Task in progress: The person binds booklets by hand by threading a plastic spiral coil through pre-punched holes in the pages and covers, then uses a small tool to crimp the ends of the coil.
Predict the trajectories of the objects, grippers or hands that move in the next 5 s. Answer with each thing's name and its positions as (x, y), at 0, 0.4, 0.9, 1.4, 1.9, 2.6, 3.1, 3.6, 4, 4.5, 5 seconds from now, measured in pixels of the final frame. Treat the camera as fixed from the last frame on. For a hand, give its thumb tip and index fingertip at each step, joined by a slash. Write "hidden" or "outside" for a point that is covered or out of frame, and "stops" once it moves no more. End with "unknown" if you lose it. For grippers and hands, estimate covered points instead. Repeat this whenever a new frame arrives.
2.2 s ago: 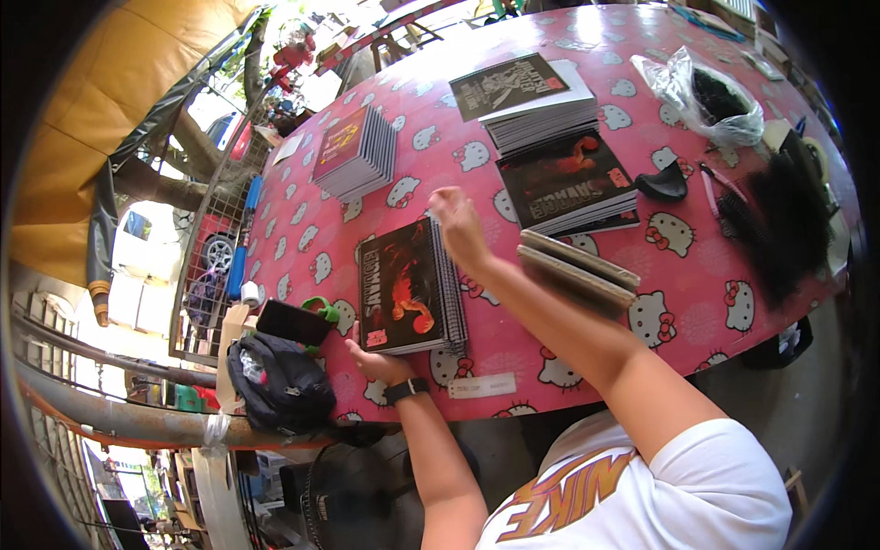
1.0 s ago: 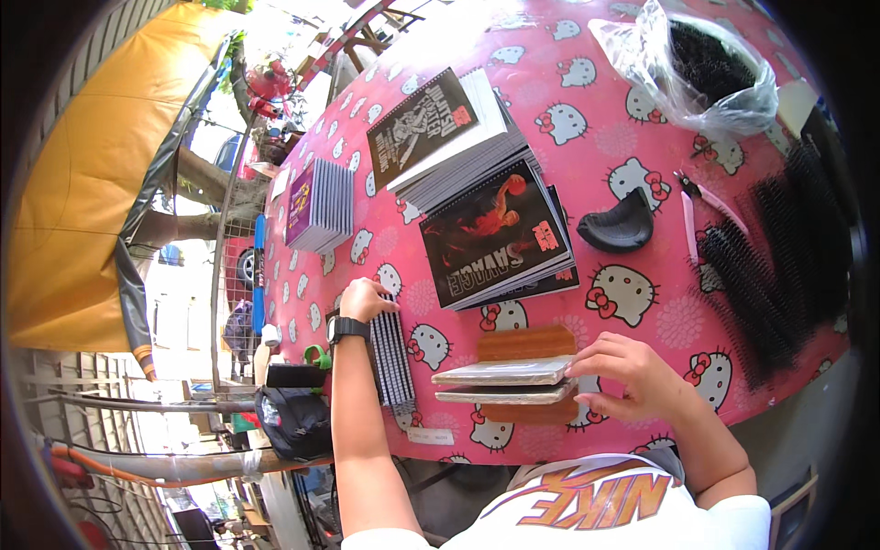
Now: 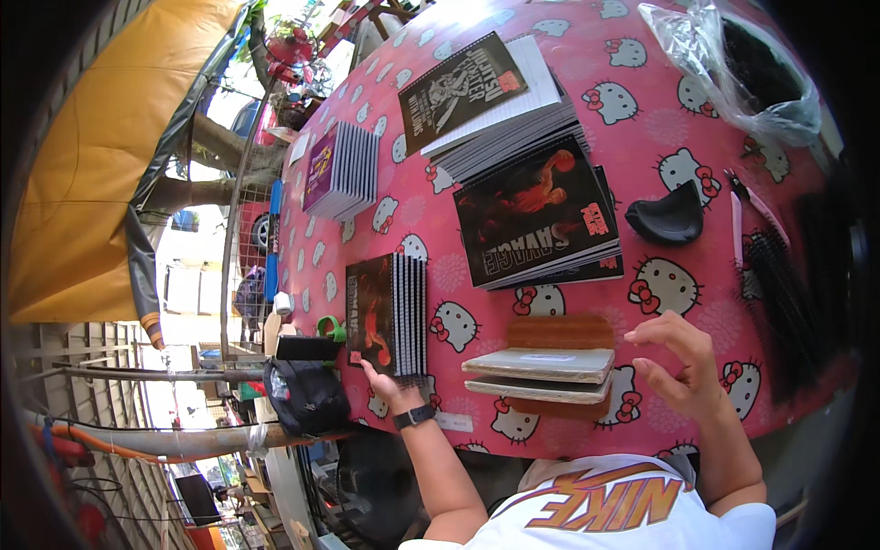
black Savage booklet: (533, 212) (533, 212) (533, 212) (533, 212) (533, 212) (540, 208) (575, 323) (571, 381) (531, 339) (538, 319) (514, 352)
black spiral coil: hidden hidden hidden hidden hidden hidden hidden hidden hidden (779, 278) (765, 337)
left hand: (359, 359)/(374, 337) (362, 353)/(377, 331) (430, 359)/(416, 379) (426, 363)/(410, 382) (421, 357)/(415, 379) (530, 365)/(515, 329) (477, 335)/(460, 309) (478, 350)/(472, 342) (457, 355)/(452, 309) (428, 311)/(430, 281) (628, 351)/(598, 300)
right hand: (639, 365)/(636, 340) (624, 358)/(622, 334) (645, 330)/(642, 311) (648, 334)/(645, 319) (649, 331)/(646, 317) (607, 203)/(627, 191) (663, 341)/(685, 304) (652, 383)/(657, 372) (632, 368)/(627, 349) (754, 286)/(758, 276) (735, 331)/(732, 308)

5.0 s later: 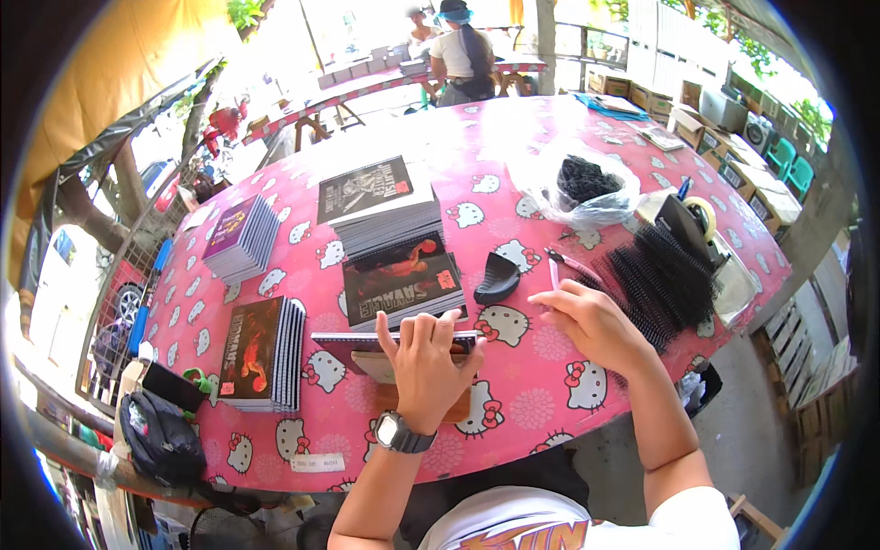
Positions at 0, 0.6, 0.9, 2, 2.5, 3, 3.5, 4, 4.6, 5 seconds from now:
black curved hand tool: (498, 279) (498, 279) (498, 279) (496, 283) (523, 407) (516, 363) (488, 317) (478, 326) (465, 309) (433, 302)
black spiral coil: (584, 305) (515, 331) (515, 340) (540, 351) (511, 334) (528, 357) (534, 344) (516, 357) (492, 338) (468, 332)
left hand: (481, 348)/(454, 305) (453, 346)/(452, 344) (456, 351)/(453, 349) (473, 346)/(470, 339) (470, 346)/(464, 344) (467, 354)/(462, 334) (470, 350)/(459, 335) (454, 357)/(430, 317) (427, 351)/(397, 317) (400, 339)/(354, 301)
right hand: (559, 308)/(552, 297) (493, 344)/(483, 329) (489, 340)/(481, 333) (498, 309)/(497, 272) (557, 455)/(511, 413) (514, 391)/(510, 343) (505, 320)/(479, 319) (488, 329)/(479, 323) (464, 318)/(445, 319) (433, 309)/(431, 308)

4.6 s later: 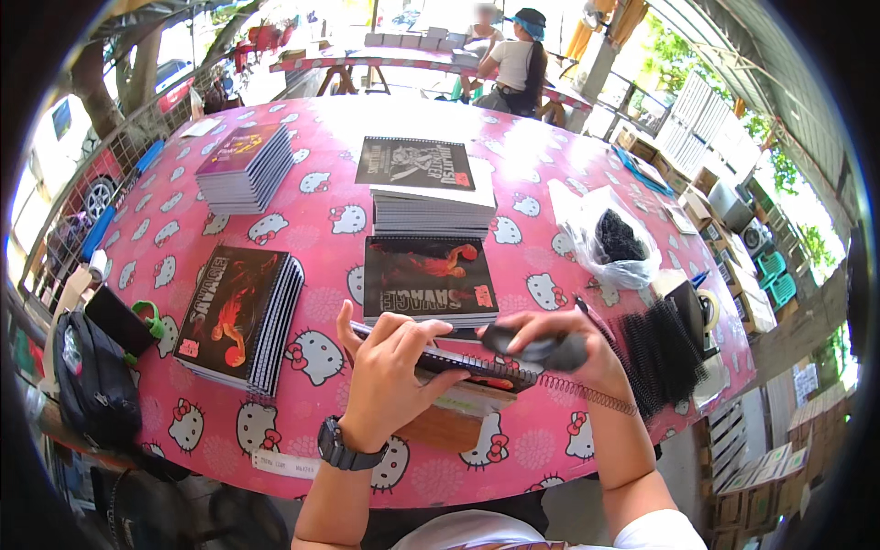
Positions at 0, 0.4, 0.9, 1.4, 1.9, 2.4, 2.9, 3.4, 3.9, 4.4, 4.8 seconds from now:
black Savage booklet: (443, 363) (451, 359) (441, 366) (438, 366) (449, 366) (459, 367) (511, 388) (522, 407) (520, 389) (215, 305) (236, 306)
black curved hand tool: (539, 348) (496, 327) (481, 324) (449, 337) (428, 327) (434, 304) (543, 334) stops
black spiral coil: (553, 382) (526, 370) (498, 377) (477, 371) (469, 370) (468, 360) (532, 382) (553, 411) (539, 391) (175, 289) (199, 293)
left hand: (464, 374)/(447, 330) (437, 354)/(408, 299) (405, 354)/(378, 322) (397, 350)/(379, 319) (373, 339)/(365, 314) (375, 339)/(368, 315) (456, 376)/(459, 360) (513, 411)/(516, 396) (490, 391)/(488, 366) (151, 345)/(149, 341) (232, 335)/(205, 312)
right hand: (540, 358)/(501, 347) (501, 336)/(478, 327) (487, 340)/(459, 330) (455, 331)/(437, 327) (451, 318)/(422, 314) (449, 313)/(438, 288) (556, 390)/(576, 355) (530, 426)/(554, 400) (541, 431)/(578, 350) (557, 348)/(561, 330) (495, 293)/(501, 284)

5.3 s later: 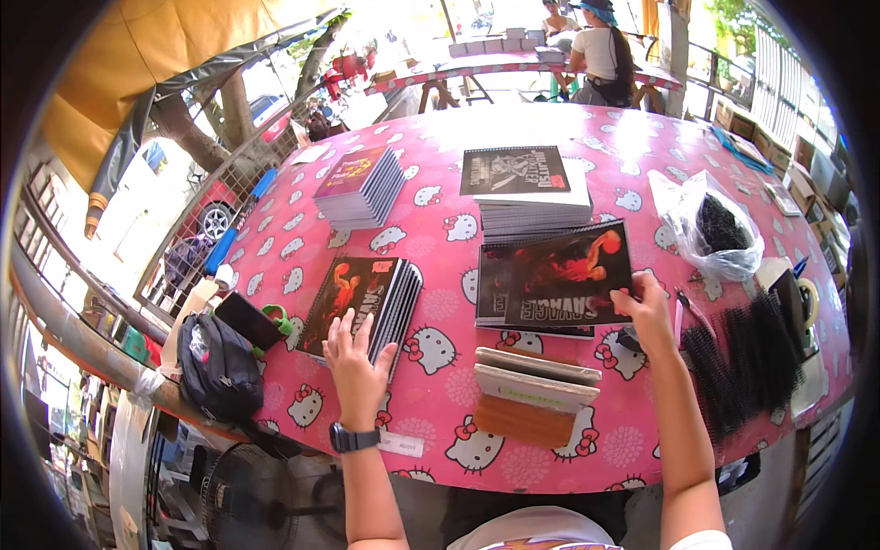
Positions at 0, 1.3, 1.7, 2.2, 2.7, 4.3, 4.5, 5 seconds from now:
black Savage booklet: (554, 276) (515, 373) (523, 373) (539, 363) (541, 364) (532, 362) stops
black curved hand tool: (633, 338) (633, 338) (633, 338) (633, 338) (633, 338) (633, 360) (630, 357) (607, 354)
black spiral coil: hidden (705, 357) (648, 381) (638, 385) (636, 398) (657, 399) (655, 409) (640, 394)
left hand: (397, 344)/(371, 317) (445, 346)/(447, 330) (442, 336)/(434, 310) (609, 391)/(593, 351) (608, 389)/(604, 345) (604, 389)/(602, 374) (600, 393)/(599, 375) (569, 384)/(551, 373)
right hand: (608, 296)/(620, 293) (687, 356)/(684, 349) (636, 385)/(634, 363) (636, 386)/(625, 365) (618, 399)/(613, 377) (674, 371)/(627, 348) (677, 366)/(621, 348) (629, 373)/(604, 363)

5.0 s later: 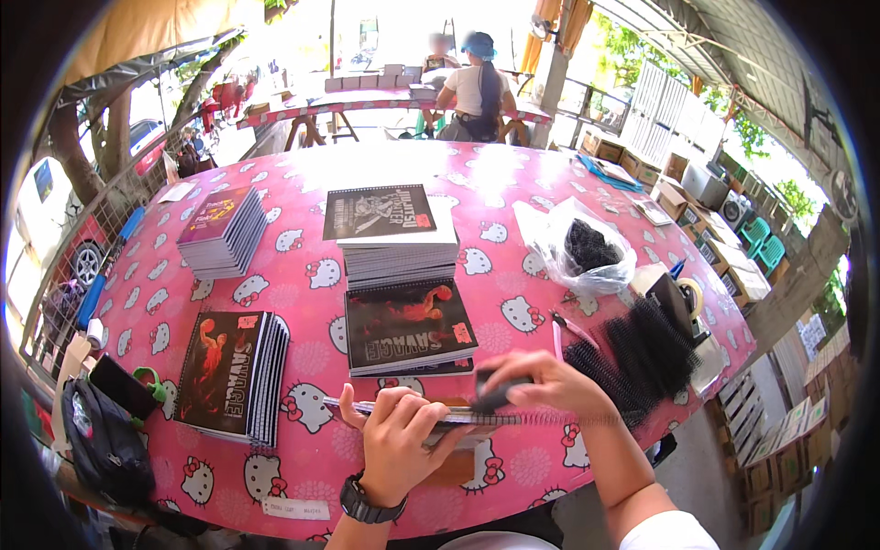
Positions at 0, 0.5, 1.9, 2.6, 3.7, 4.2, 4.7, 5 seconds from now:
black Savage booklet: (419, 414) (421, 414) (426, 429) (431, 427) (442, 433) (447, 432) (515, 453) (530, 460)
black curved hand tool: (500, 389) (479, 391) (496, 414) (454, 392) (405, 388) (524, 342) (532, 369) (532, 369)
black spiral coil: (543, 419) (524, 413) (504, 442) (484, 434) (460, 434) (448, 424) (548, 450) (538, 458)
left hand: (465, 423)/(444, 417) (361, 412)/(332, 389) (400, 423)/(376, 399) (378, 410)/(358, 379) (368, 403)/(359, 375) (365, 405)/(358, 384) (520, 457)/(527, 440) (518, 464)/(521, 450)
right hand: (529, 404)/(497, 397) (491, 413)/(470, 392) (522, 412)/(506, 402) (486, 397)/(461, 390) (438, 390)/(414, 378) (539, 361)/(528, 345) (528, 473)/(540, 435) (522, 479)/(535, 447)

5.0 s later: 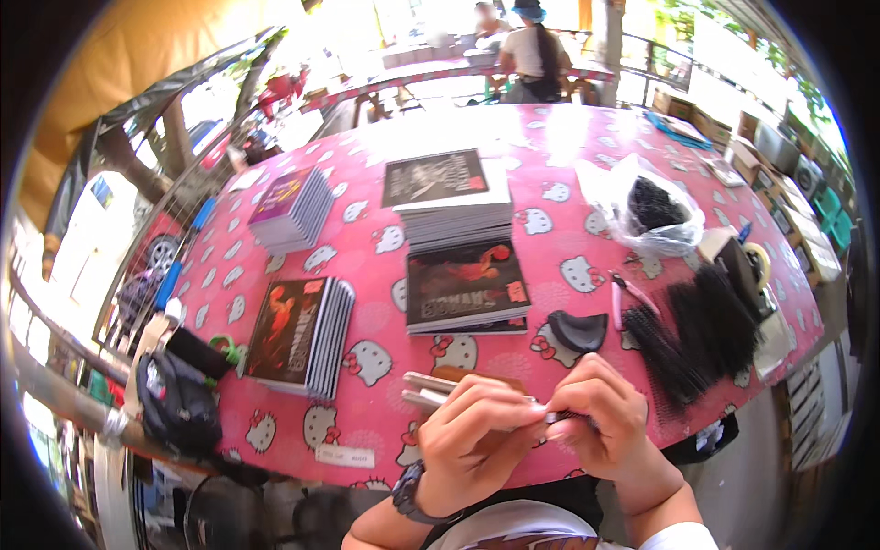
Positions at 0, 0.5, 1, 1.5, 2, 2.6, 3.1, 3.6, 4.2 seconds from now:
black Savage booklet: (543, 417) (347, 361) (300, 339) (294, 330) stops
black Savage booklet: (466, 283) (466, 283) (466, 283) (466, 283) (474, 280) (493, 357) (443, 392) (446, 401) (449, 377)
black spiral coil: (553, 417) (346, 348) (333, 337) (326, 339) (324, 325) (319, 330) stops
black spiral coil: hidden hidden hidden hidden hidden hidden hidden (655, 337) (588, 394)
left hand: (537, 422)/(535, 405) (219, 328)/(235, 307) (346, 287)/(331, 273) (346, 296)/(340, 275) (339, 341)/(314, 289) (397, 367)/(376, 333) (374, 371)/(360, 335) (364, 358)/(370, 334) (542, 404)/(536, 368)
right hand: (533, 436)/(551, 404) (639, 337)/(648, 300) (567, 358)/(565, 350) (539, 305)/(539, 298) (531, 285)/(543, 284) (556, 410)/(567, 388) (520, 423)/(516, 384) (641, 342)/(647, 334) (575, 401)/(568, 381)

